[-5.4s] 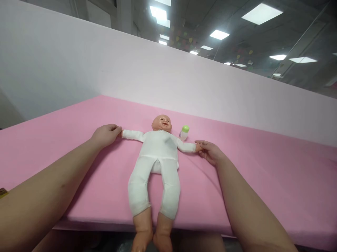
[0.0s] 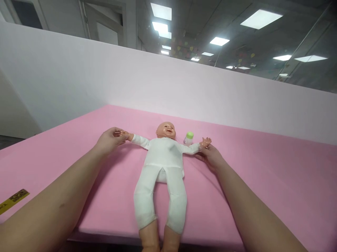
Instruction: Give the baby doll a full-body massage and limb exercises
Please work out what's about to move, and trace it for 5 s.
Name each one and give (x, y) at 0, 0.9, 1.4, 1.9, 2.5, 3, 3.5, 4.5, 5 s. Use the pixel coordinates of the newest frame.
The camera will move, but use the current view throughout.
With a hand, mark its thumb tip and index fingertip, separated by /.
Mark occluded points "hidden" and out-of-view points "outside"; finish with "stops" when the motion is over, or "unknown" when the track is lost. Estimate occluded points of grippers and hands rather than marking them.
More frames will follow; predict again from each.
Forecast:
right hand: (198, 147)/(199, 142) (184, 153)/(181, 145) (201, 147)/(203, 144) (196, 146)/(203, 138) (179, 160)/(172, 152) (200, 143)/(203, 140) (198, 145)/(204, 140) (181, 155)/(177, 148) (199, 147)/(203, 144)

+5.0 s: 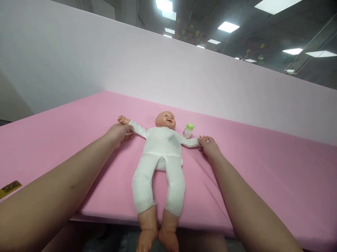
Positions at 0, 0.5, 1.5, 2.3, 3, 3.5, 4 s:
left hand: (135, 127)/(132, 126) (140, 125)/(136, 123) (147, 130)/(147, 126) (145, 129)/(143, 124) (149, 141)/(154, 135) (135, 126)/(131, 124) (136, 124)/(132, 123)

